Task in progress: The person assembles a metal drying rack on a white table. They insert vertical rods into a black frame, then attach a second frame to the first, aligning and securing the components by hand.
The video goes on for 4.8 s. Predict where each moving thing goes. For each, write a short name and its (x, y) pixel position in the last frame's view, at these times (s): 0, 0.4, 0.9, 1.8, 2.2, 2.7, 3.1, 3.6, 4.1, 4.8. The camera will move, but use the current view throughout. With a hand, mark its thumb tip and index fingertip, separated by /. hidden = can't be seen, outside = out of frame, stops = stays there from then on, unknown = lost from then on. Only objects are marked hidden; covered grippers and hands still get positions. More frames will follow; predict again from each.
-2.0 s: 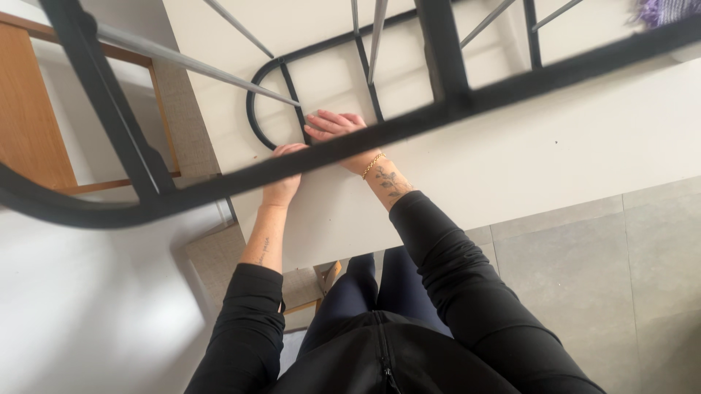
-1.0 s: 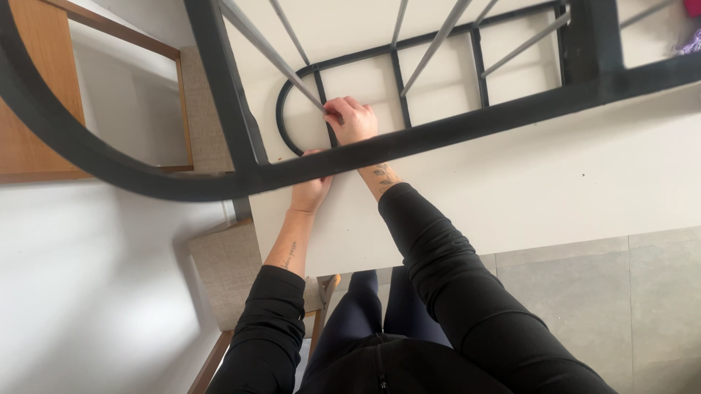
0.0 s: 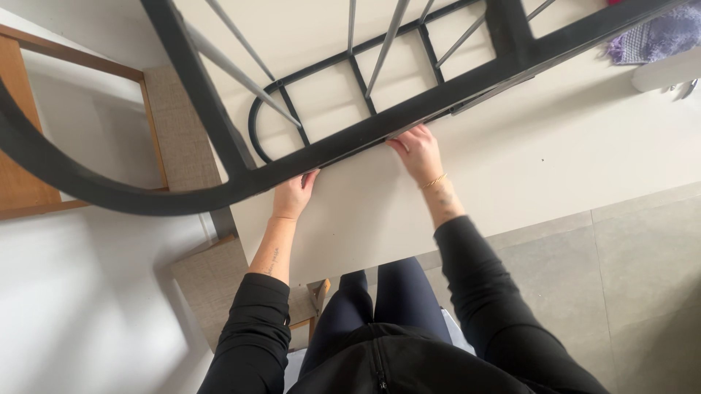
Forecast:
black ladder-shaped rack frame: (372, 90) (378, 92) (384, 98) (382, 94) (381, 98) (384, 95) (383, 100) (387, 105) (394, 111) (394, 109)
black rack frame with grey rods: (449, 27) (462, 32) (482, 37) (483, 35) (481, 32) (483, 36) (486, 36) (398, 37) (342, 49) (350, 55)
left hand: (317, 167)/(313, 159) (318, 169)/(314, 162) (313, 175)/(307, 168) (316, 171)/(311, 166) (317, 171)/(312, 167) (313, 173)/(310, 166) (315, 170)/(314, 162) (329, 187)/(317, 182) (452, 142)/(456, 127) (454, 141)/(458, 134)
right hand: (389, 140)/(393, 132) (389, 141)/(391, 132) (399, 144)/(400, 128) (390, 151)/(386, 139) (391, 148)/(389, 139) (394, 145)/(394, 131) (393, 149)/(394, 140) (469, 132)/(473, 118) (468, 131)/(469, 124) (469, 137)/(470, 129)

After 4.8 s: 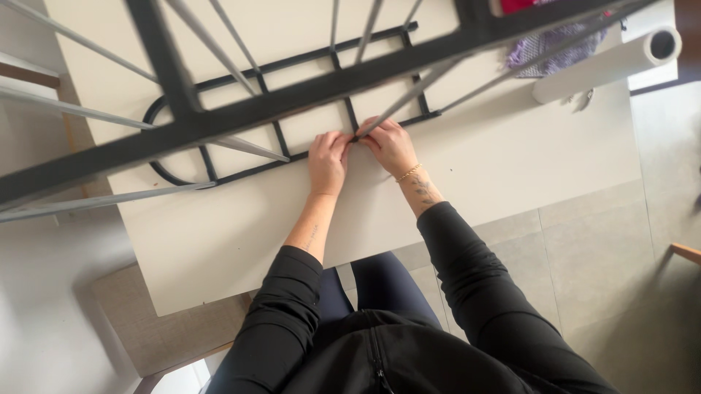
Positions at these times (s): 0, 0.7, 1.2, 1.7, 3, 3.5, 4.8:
right hand: (363, 141)/(362, 134) (438, 113)/(438, 106) (440, 114)/(437, 108) (438, 114)/(437, 109) (432, 120)/(431, 110) stops

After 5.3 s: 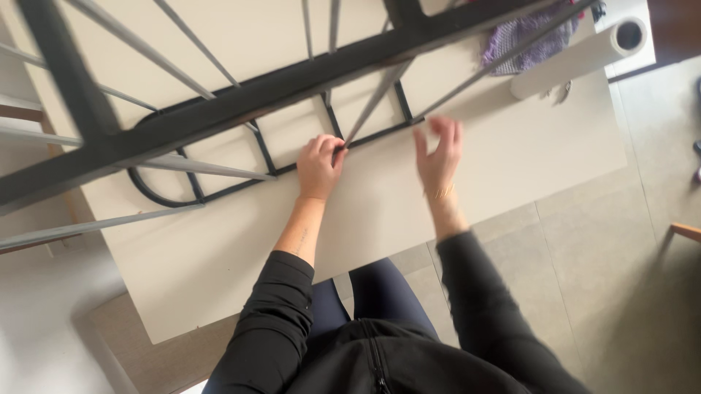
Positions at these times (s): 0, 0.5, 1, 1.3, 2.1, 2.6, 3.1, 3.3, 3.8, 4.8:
black ladder-shaped rack frame: (266, 128) (269, 124) (277, 121) (286, 119) (271, 121) (271, 125) (273, 125) (273, 127) (273, 122) (273, 112)
black rack frame with grey rods: (214, 77) (212, 64) (234, 70) (237, 74) (331, 36) (349, 25) (350, 23) (351, 24) (363, 30) outside
left hand: (344, 146)/(339, 141) (340, 147)/(337, 139) (345, 155)/(341, 139) (312, 201)/(307, 190) (284, 166)/(278, 163) stops
right hand: (407, 126)/(419, 115) (349, 129)/(350, 132) (350, 130)/(354, 130) (365, 146)/(369, 137) (278, 166)/(278, 160) (283, 163)/(282, 160) (287, 161)/(284, 158) (288, 160)/(284, 157) (288, 159)/(284, 156) (252, 68)/(251, 64)

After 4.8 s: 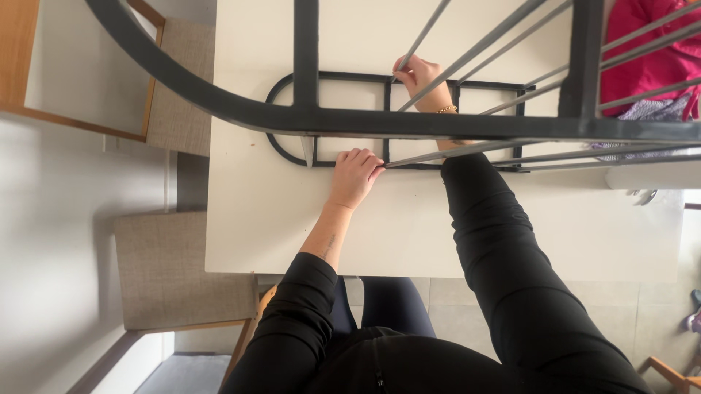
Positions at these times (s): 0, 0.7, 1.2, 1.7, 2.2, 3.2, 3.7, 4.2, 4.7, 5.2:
black rack frame with grey rods: (542, 60) (540, 57) (534, 48) (528, 58) (521, 60) (539, 47) (536, 55) (507, 57) (513, 87) (513, 84)
left hand: (383, 169)/(379, 166) (382, 171)/(379, 166) (303, 128)/(298, 120) (310, 119)/(311, 118) (318, 116)/(310, 119) (312, 119)/(308, 111) (310, 115)/(308, 110) (302, 69)/(299, 49) (307, 62)/(307, 57) (309, 66)/(308, 61)
right hand: (396, 72)/(397, 68) (393, 71)/(395, 68) (393, 69)/(395, 65) (395, 70)/(397, 66) (393, 69)/(396, 65) (396, 65)/(398, 62) (396, 70)/(397, 63) (353, 156)/(344, 140) (317, 101)/(327, 65) (317, 102)/(327, 66)

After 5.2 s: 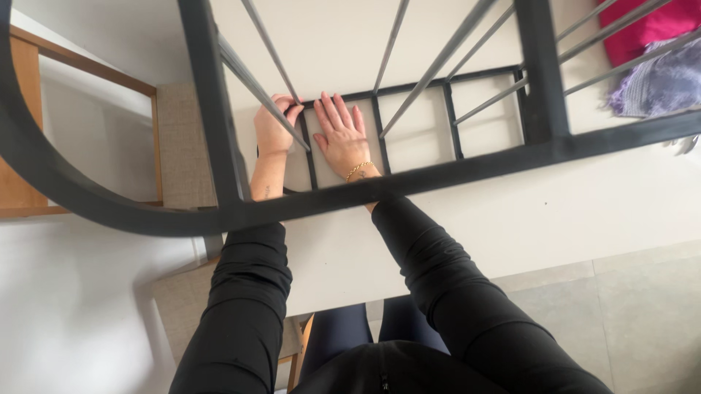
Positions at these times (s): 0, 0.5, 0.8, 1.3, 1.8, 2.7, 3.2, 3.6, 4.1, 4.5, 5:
black rack frame with grey rods: (509, 71) (508, 65) (527, 67) (549, 64) (529, 53) (532, 73) (524, 81) (546, 79) (540, 65) (470, 67) (424, 69)
right hand: (317, 137)/(319, 102) (428, 182)/(415, 180) (386, 85)/(383, 72) (380, 83)/(381, 82) (378, 85)/(378, 82) (374, 78)/(380, 76) (422, 136)/(412, 132) (385, 71)/(388, 56) (377, 63)/(381, 62) (420, 94)/(420, 82) (345, 205)/(348, 182)

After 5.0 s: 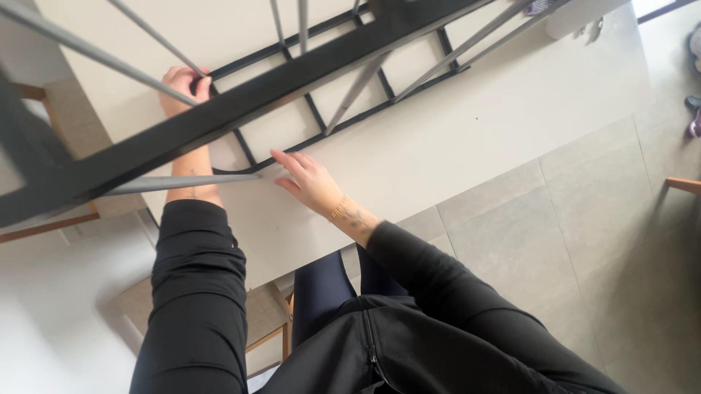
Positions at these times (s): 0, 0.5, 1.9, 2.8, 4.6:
black ladder-shaped rack frame: (318, 92) (316, 89) (314, 91) (314, 94) (356, 78)
black rack frame with grey rods: (329, 22) (381, 18) (387, 19) (405, 27) outside
left hand: (207, 82)/(204, 76) (214, 88)/(209, 81) (201, 83)/(200, 77) (205, 88)/(204, 83) outside
right hand: (281, 182)/(276, 157) (260, 184)/(261, 177) (276, 183)/(268, 171) (264, 173)/(262, 172) outside

